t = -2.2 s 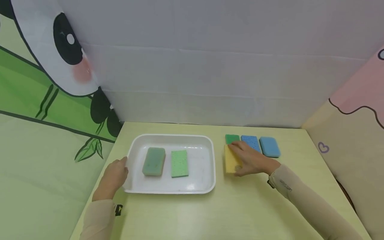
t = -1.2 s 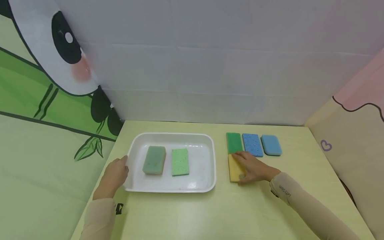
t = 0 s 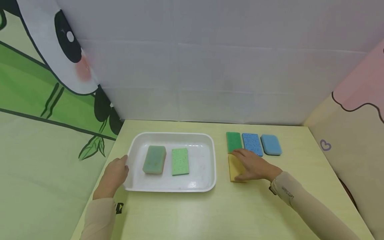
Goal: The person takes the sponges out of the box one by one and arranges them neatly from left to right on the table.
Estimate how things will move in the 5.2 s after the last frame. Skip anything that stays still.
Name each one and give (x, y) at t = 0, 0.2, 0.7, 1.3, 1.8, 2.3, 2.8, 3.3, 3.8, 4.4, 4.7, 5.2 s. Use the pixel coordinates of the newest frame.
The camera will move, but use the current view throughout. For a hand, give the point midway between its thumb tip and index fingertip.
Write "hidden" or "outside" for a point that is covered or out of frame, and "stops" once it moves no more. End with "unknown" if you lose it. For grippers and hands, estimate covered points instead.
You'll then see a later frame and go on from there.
thin light green sponge: (180, 161) (180, 161) (180, 161) (180, 161) (180, 161) (182, 159) (181, 159) (182, 159) (186, 157) (208, 152) (221, 151) (244, 146)
right hand: (227, 165) (225, 163) (213, 156) (189, 154) (176, 153) (173, 159) (172, 160) (173, 161) (178, 158) (200, 154) (213, 153) (234, 150)

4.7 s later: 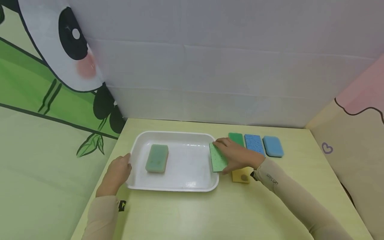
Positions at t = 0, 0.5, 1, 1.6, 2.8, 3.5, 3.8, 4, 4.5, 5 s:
thin light green sponge: (219, 157) (242, 153) (259, 156) (262, 167) (260, 171) stops
right hand: (211, 157) (233, 154) (250, 157) (252, 167) (251, 164) (238, 155) (220, 150) (208, 148) (179, 148) (160, 152)

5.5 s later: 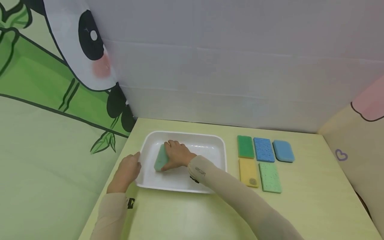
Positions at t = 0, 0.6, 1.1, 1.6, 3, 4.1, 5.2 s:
thick gray-green sponge: (164, 158) (163, 157) (168, 157) (185, 157) (258, 160) (297, 169) (296, 175)
right hand: (158, 157) (157, 158) (162, 158) (176, 156) (248, 159) (284, 168) (281, 176)

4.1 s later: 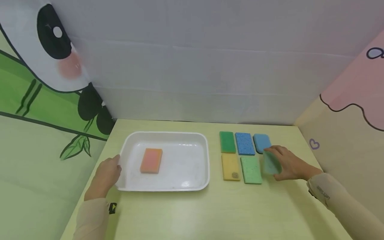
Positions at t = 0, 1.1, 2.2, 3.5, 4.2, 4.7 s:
right hand: (263, 162) (261, 170) (234, 156) (171, 147) (152, 153) (147, 158)

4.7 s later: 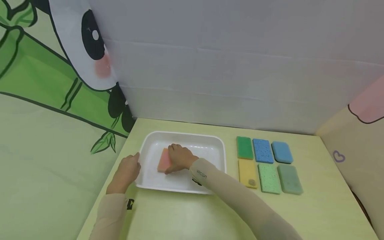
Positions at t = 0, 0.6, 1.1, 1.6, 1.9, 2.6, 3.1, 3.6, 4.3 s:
pink-orange sponge: (167, 161) (165, 162) (172, 162) (193, 161) (209, 163) (245, 170) (256, 182) (256, 198) (256, 200)
right hand: (163, 160) (163, 162) (170, 162) (189, 161) (204, 162) (240, 168) (252, 180) (251, 192) (250, 196)

